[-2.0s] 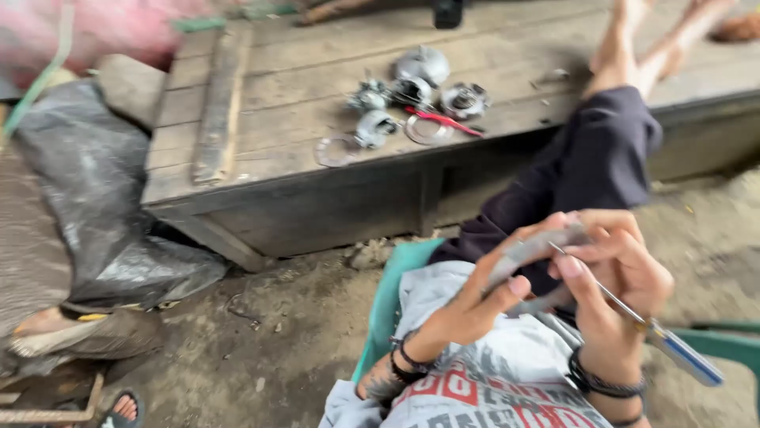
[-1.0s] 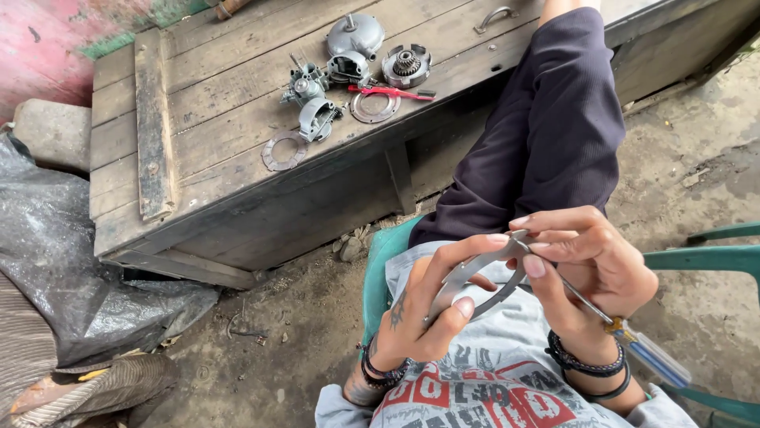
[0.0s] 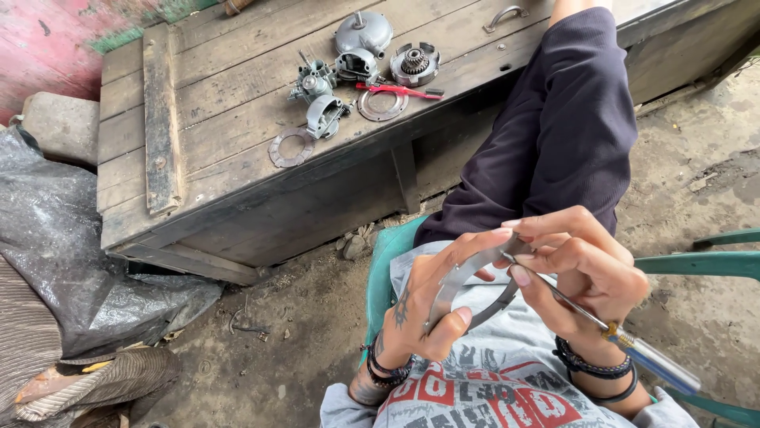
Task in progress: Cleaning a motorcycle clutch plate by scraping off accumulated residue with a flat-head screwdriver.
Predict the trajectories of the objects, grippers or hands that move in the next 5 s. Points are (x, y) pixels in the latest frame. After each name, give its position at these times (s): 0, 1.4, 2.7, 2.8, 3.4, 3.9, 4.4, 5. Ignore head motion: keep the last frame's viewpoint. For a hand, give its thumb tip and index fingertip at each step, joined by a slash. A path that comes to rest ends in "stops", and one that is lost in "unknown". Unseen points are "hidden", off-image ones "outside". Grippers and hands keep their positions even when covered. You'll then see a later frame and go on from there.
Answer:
silver tabbed clutch plate: (475, 285) (479, 285) (480, 298) (479, 295) (465, 269) (467, 274) (473, 277) (463, 287)
blue-handled flat-head screwdriver: (608, 329) (612, 326) (645, 321) (653, 318) (615, 325) (586, 321) (581, 321) (566, 326)
left hand: (467, 311)/(502, 240) (468, 308)/(503, 248) (456, 322)/(497, 245) (451, 315)/(493, 238) (372, 269)/(487, 242) (392, 285)/(494, 207) (426, 322)/(492, 208) (457, 320)/(491, 233)
right hand: (516, 265)/(536, 279) (518, 262)/(531, 273) (580, 254)/(585, 254) (585, 250)/(594, 254) (554, 264)/(535, 253) (520, 260)/(530, 261) (517, 258)/(523, 256) (509, 258)/(515, 268)

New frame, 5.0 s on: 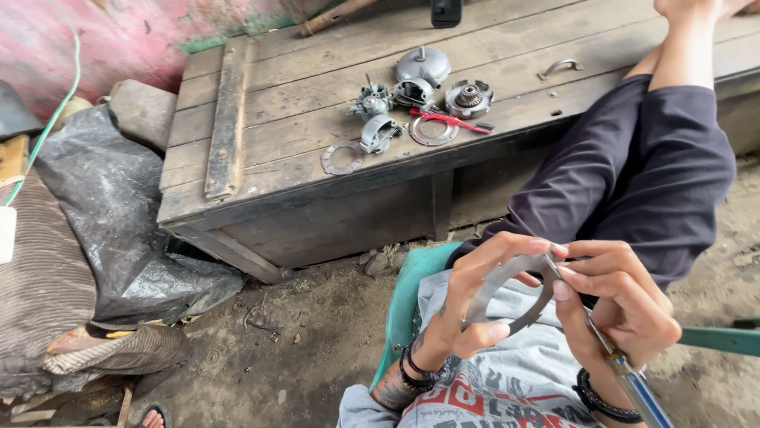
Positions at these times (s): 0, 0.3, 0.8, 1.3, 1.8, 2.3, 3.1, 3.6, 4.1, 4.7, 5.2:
blue-handled flat-head screwdriver: (609, 348) (618, 349) (627, 349) (647, 351) (642, 354) (640, 346) (637, 354) (643, 349) (634, 330) (642, 340) (637, 347)
left hand: (505, 323)/(546, 249) (500, 324)/(545, 251) (500, 329)/(545, 253) (503, 323)/(548, 260) (503, 322)/(548, 263) (501, 319)/(543, 258) (496, 321)/(542, 260) (502, 322)/(550, 262) (503, 317)/(498, 270) (502, 327)/(546, 262) (492, 330)/(540, 266)
right hand: (558, 277)/(562, 286) (559, 278)/(563, 290) (562, 277)/(568, 290) (560, 286)/(563, 297) (561, 284)/(567, 300) (562, 280)/(562, 290) (556, 284)/(562, 298) (565, 283)/(565, 288) (575, 283)/(582, 293) (568, 281)/(579, 302) (557, 284)/(564, 296)

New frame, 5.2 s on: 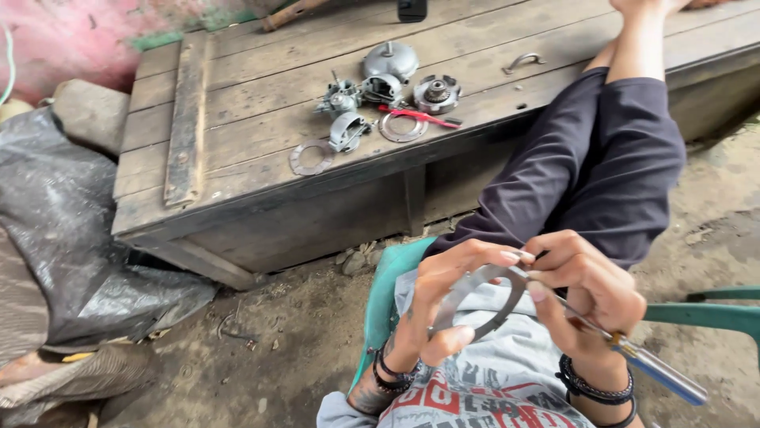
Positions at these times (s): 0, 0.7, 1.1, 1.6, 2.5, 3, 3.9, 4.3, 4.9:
silver tabbed clutch plate: (479, 302) (478, 300) (478, 299) (483, 293) (488, 279) (488, 282) (495, 289) stops
blue-handled flat-head screwdriver: (610, 338) (613, 341) (610, 339) (611, 330) (625, 313) (591, 327) (588, 341) (588, 342) (601, 335)
left hand: (471, 331)/(514, 264) (466, 326)/(512, 265) (468, 323)/(509, 280) (469, 312)/(513, 249) (452, 278)/(491, 236) (466, 292)/(510, 234) (473, 300)/(516, 248) (470, 296)/(512, 244) (467, 296)/(511, 248)
right hand: (531, 280)/(539, 291) (525, 286)/(540, 298) (523, 286)/(533, 296) (543, 264)/(547, 279) (569, 263)/(561, 264) (543, 261)/(543, 260) (545, 262)/(545, 272) (538, 264)/(544, 280) (553, 266)/(551, 274)

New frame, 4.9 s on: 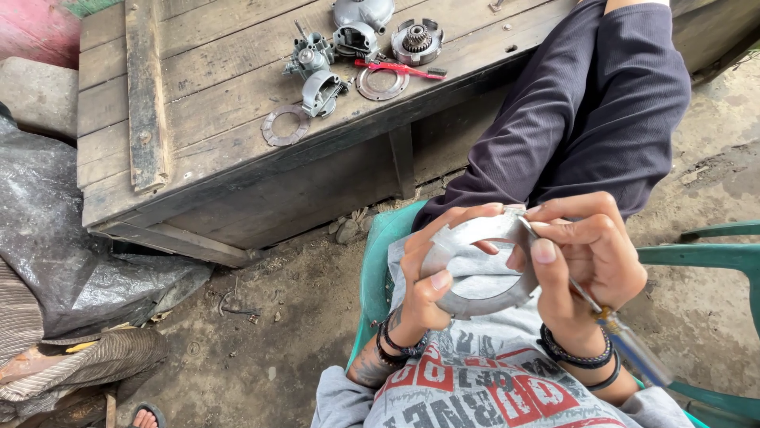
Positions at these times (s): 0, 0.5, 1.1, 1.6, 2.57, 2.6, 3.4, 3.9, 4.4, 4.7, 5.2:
silver tabbed clutch plate: (480, 264) (469, 242) (474, 249) (471, 248) (483, 259) (486, 261) (502, 262) (508, 247) (472, 254) (477, 249) (480, 261)
blue-handled flat-head screwdriver: (598, 310) (620, 283) (631, 288) (640, 266) (644, 265) (645, 265) (607, 276) (608, 280) (627, 283) (591, 295) (604, 288)
left hand: (450, 277)/(498, 218) (419, 216)/(475, 191) (421, 211)/(509, 193) (408, 201)/(504, 183) (437, 223)/(519, 191) (442, 228)/(524, 193) (429, 227)/(537, 197) (496, 279)/(524, 187) (429, 275)/(508, 193) (408, 234)/(488, 198) (455, 249)/(498, 207)
right hand: (545, 236)/(544, 244) (547, 220)/(551, 222) (557, 211)/(576, 225) (568, 207)/(563, 193) (627, 209)/(601, 187) (634, 214)/(599, 189) (553, 208)/(548, 202) (586, 223)/(565, 192) (606, 227)/(585, 229) (554, 233)/(561, 217) (540, 243)/(531, 234)

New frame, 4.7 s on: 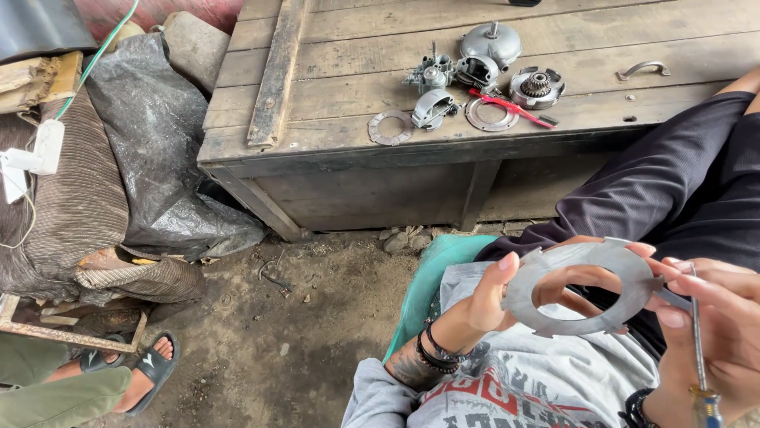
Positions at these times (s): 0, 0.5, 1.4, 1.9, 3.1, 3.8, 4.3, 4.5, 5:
silver tabbed clutch plate: (579, 289) (589, 298) (576, 300) (572, 298) (562, 299) (570, 301) (570, 298) stops
blue-handled flat-head screwdriver: (699, 371) (722, 366) (696, 378) (710, 378) (685, 364) (684, 377) (692, 380) (694, 375) (692, 382)
left hand: (514, 253)/(602, 245) (571, 278)/(621, 254) (564, 277)/(612, 261) (554, 274)/(594, 264) (556, 268)/(592, 251) (559, 271)/(596, 258) (559, 268)/(596, 256) (563, 272)/(595, 256) (560, 266)/(544, 301)
right hand: (671, 298)/(683, 285) (658, 301)/(646, 291) (625, 290)/(640, 289) (635, 290)/(640, 297) (630, 286)/(638, 294) (623, 294)/(643, 304) (624, 290)/(633, 301) (627, 288)/(631, 297) (615, 292)/(621, 296)

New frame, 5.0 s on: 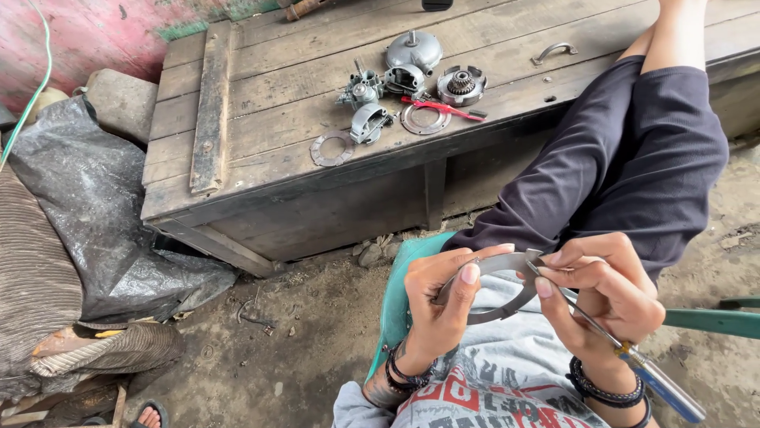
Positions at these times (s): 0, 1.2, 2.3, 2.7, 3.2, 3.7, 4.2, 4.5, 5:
silver tabbed clutch plate: (489, 287) (501, 292) (497, 287) (498, 286) (496, 290) (506, 286) (508, 286) (508, 289) (503, 282)
blue-handled flat-head screwdriver: (616, 342) (640, 343) (611, 350) (625, 344) (593, 358) (633, 342) (626, 344) (630, 350) (632, 340)
left hand: (472, 263)/(474, 297) (478, 270)/(489, 299) (484, 267)/(508, 246) (485, 266)/(511, 247) (470, 272)/(499, 263) (506, 310)/(509, 245) (498, 275)/(537, 240) (497, 277)/(537, 249) (488, 268)/(525, 241)
right hand: (539, 272)/(546, 275) (560, 278)/(565, 280) (540, 274)/(550, 283) (540, 282)/(547, 290) (539, 288)/(547, 284) (564, 275)/(561, 274) (558, 279)/(558, 269) (569, 285)/(566, 284) (563, 284)/(551, 259)

